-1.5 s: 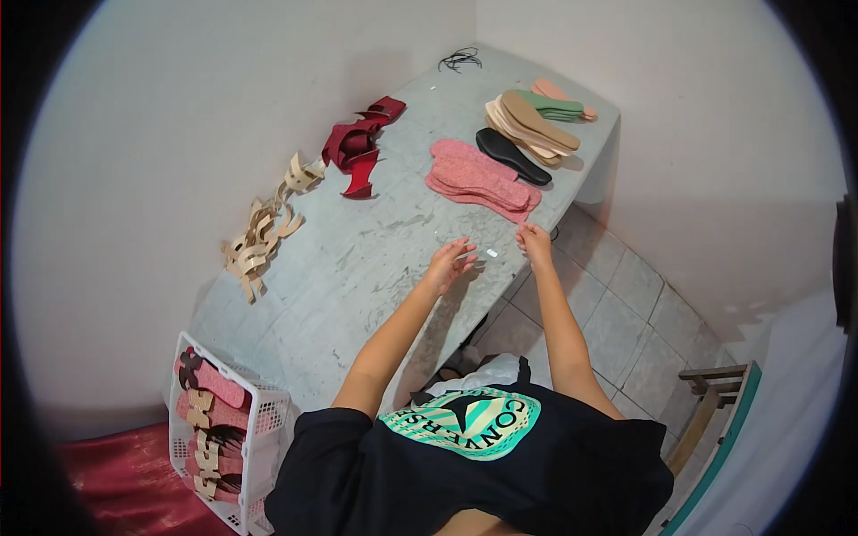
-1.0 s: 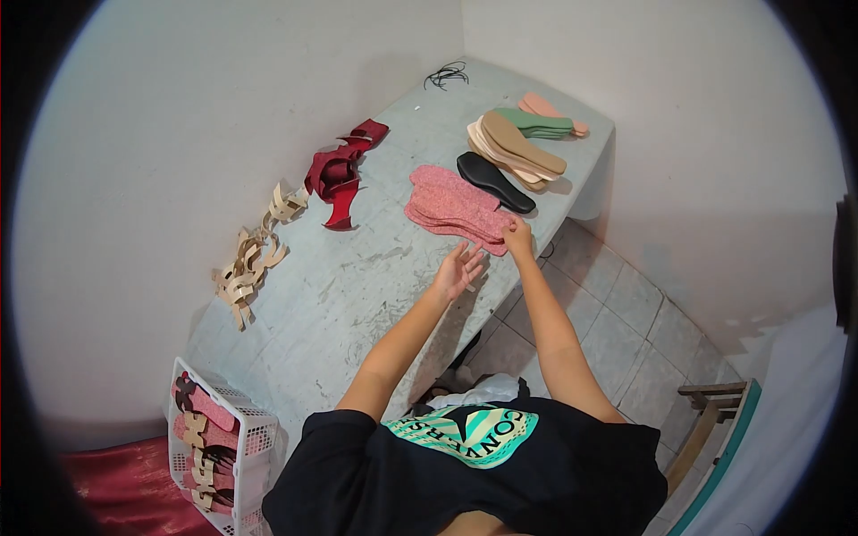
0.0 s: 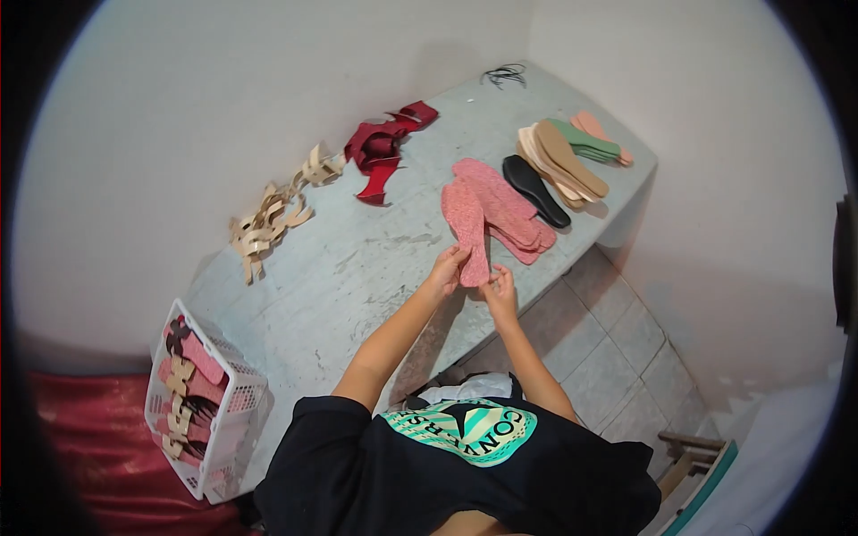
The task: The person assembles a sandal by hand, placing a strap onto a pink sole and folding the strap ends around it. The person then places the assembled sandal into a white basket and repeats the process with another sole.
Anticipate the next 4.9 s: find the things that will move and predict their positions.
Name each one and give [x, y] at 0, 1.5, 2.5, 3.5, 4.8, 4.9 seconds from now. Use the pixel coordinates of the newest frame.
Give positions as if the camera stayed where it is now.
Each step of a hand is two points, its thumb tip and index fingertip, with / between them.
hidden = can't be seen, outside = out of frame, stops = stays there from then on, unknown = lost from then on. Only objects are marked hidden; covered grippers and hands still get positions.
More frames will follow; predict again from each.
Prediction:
pink speckled sole: [466, 233] [291, 293] [315, 299] [352, 331] [361, 346] [361, 347]
beige textured sandal strap: [290, 216] [285, 218] [250, 212] [352, 286] [352, 313] [352, 313]
left hand: [468, 246]/[472, 242] [290, 293]/[289, 286] [307, 296]/[309, 285] [353, 325]/[356, 309] [338, 331]/[346, 319] [334, 333]/[344, 321]
right hand: [479, 281]/[491, 265] [307, 217]/[305, 214] [297, 169]/[281, 187] [390, 266]/[394, 267] [391, 286]/[392, 287] [390, 288]/[391, 290]

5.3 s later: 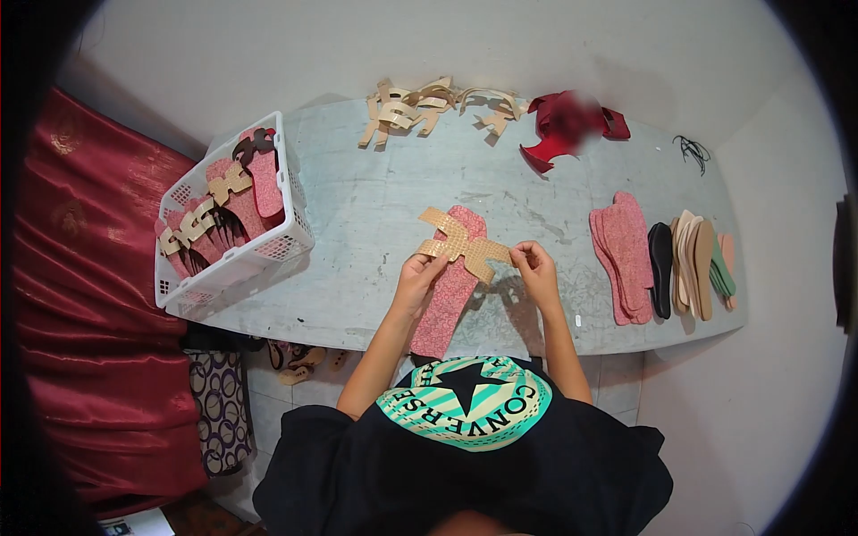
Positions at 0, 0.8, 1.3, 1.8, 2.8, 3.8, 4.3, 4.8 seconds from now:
pink speckled sole: [449, 283] [413, 254] [428, 281] stops
beige textured sandal strap: [463, 245] [434, 231] [453, 265] stops
left hand: [441, 255]/[449, 248] [439, 256]/[447, 240] [454, 289]/[459, 272] [461, 315]/[460, 275] [465, 308]/[462, 274] [463, 307]/[455, 273] [463, 319]/[472, 276] [468, 316]/[472, 275]
right hand: [513, 251]/[512, 251] [517, 254]/[516, 247] [510, 297]/[506, 283] [499, 301]/[495, 293] [471, 263]/[474, 259] [468, 263]/[471, 254] [466, 262]/[491, 222] [475, 279]/[501, 242]

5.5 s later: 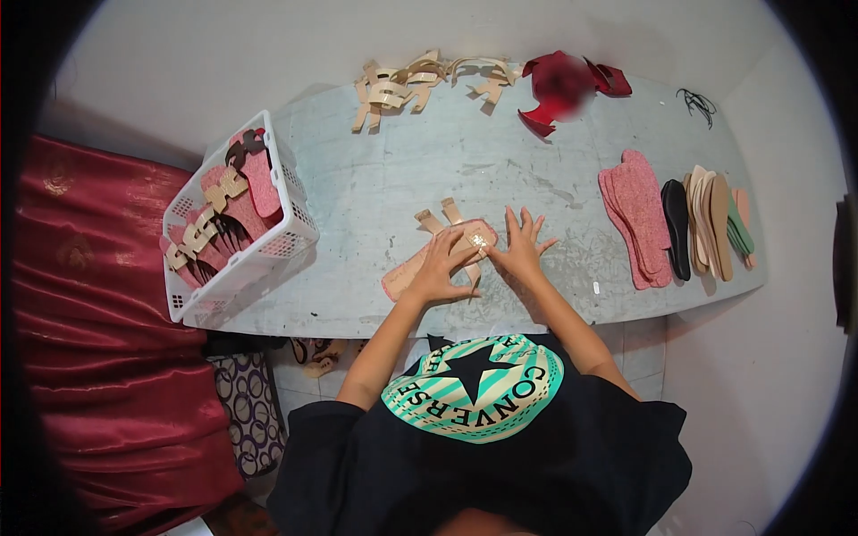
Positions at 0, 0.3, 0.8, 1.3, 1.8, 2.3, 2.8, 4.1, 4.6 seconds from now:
left hand: [475, 291]/[479, 247] [453, 261]/[459, 218] [449, 213]/[445, 188] [461, 223]/[462, 217] [466, 244]/[468, 237] [468, 247]/[470, 238] [471, 255]/[474, 240] [464, 266]/[475, 246] [458, 294]/[457, 276]
right hand: [485, 251]/[510, 210] [485, 252]/[511, 209] [485, 252]/[511, 209] [485, 253]/[511, 208] [485, 252]/[511, 208] [484, 252]/[511, 208] [488, 251]/[500, 208] [482, 258]/[472, 236] [482, 259]/[473, 237]

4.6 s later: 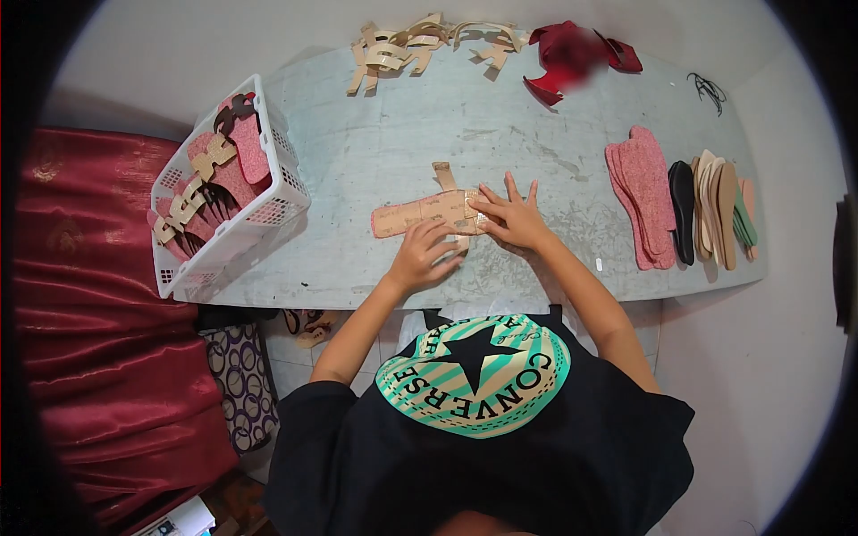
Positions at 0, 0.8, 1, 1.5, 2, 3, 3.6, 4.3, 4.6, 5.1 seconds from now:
left hand: [457, 264]/[456, 245] [455, 205]/[447, 197] [455, 204]/[447, 196] [458, 205]/[450, 198] [457, 200]/[451, 196] [455, 197]/[427, 180] [455, 200]/[451, 194] [449, 210]/[456, 194] stops
right hand: [482, 228]/[473, 205] [483, 227]/[472, 206] [483, 227]/[473, 205] [483, 228]/[471, 202] [484, 228]/[471, 206] [484, 225]/[472, 204] [483, 225]/[472, 204] [483, 226]/[472, 206] [483, 226]/[470, 207] [483, 230]/[463, 228]

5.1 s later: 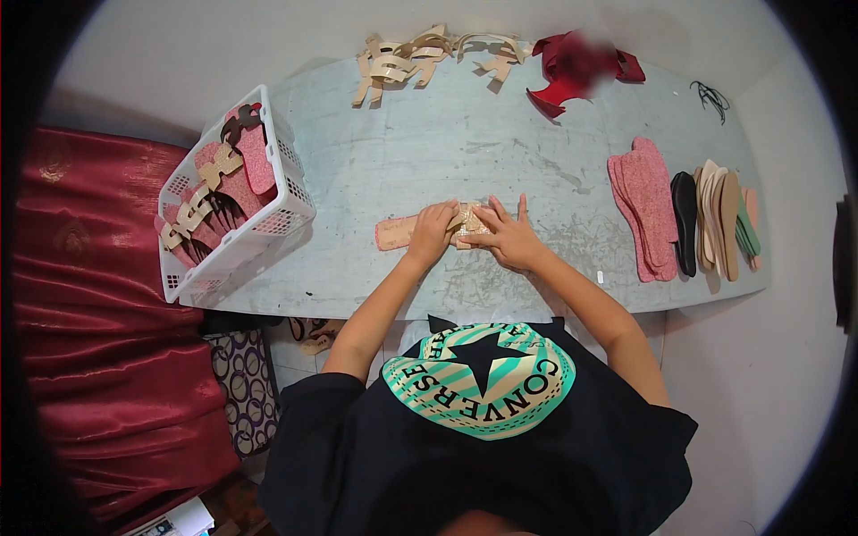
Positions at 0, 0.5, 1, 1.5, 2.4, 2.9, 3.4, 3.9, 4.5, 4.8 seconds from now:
pink speckled sole: [436, 228] [434, 227] [435, 227] [435, 227] [432, 227] [433, 227] [433, 225] [429, 213] [389, 240] [298, 252]
beige textured sandal strap: [466, 224] [465, 225] [466, 224] [465, 225] [463, 224] [465, 224] [466, 223] [463, 214] [413, 232] [312, 242]
left hand: [454, 226]/[456, 207] [468, 250]/[456, 209] [468, 245]/[458, 210] [463, 240]/[456, 211] [462, 235]/[458, 212] [463, 235]/[459, 218] [475, 250]/[461, 216] [452, 223]/[457, 201] [409, 238]/[409, 224] [311, 247]/[312, 235]
right hand: [484, 243]/[465, 241] [483, 242]/[466, 237] [484, 236]/[472, 218] [483, 234]/[473, 218] [481, 236]/[471, 221] [485, 248]/[473, 220] [483, 248]/[473, 219] [480, 223]/[474, 205] [431, 237]/[420, 225] [324, 256]/[318, 228]

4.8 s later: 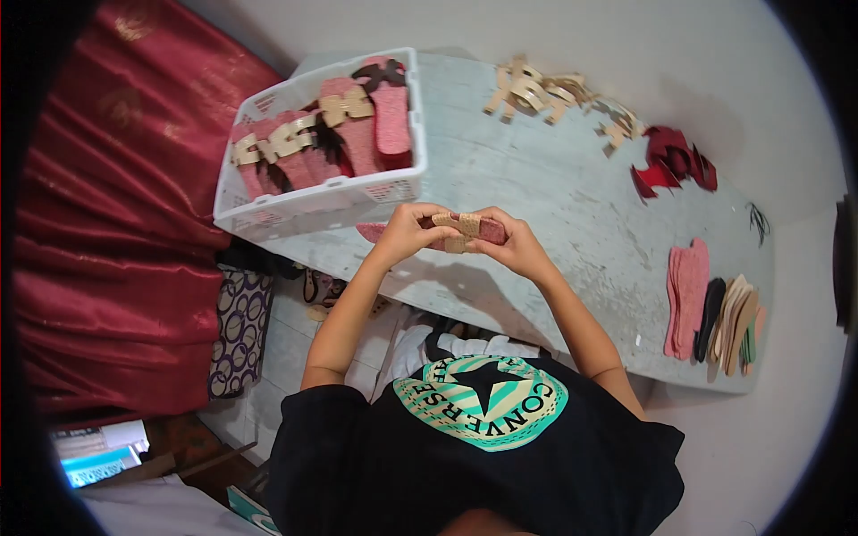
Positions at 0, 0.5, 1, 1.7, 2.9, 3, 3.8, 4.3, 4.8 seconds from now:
pink speckled sole: [437, 233] [265, 200] [249, 80] [308, 89] [326, 99] [326, 98] hidden hidden hidden
beige textured sandal strap: [457, 230] [278, 194] [269, 70] [326, 80] [335, 95] [334, 93] hidden hidden hidden
left hand: [454, 235]/[453, 223] [268, 205]/[266, 181] [259, 79]/[263, 68] [320, 82]/[318, 80] [326, 109]/[325, 106] [327, 108]/[324, 105] [332, 62]/[335, 53] [513, 172]/[518, 165] [639, 298]/[640, 291]
right hand: [470, 249]/[470, 220] [293, 206]/[286, 180] [285, 72]/[273, 58] [325, 83]/[334, 76] [335, 98]/[345, 97] [333, 91]/[342, 92] [369, 45]/[371, 29] [543, 204]/[548, 185] [646, 328]/[649, 320]

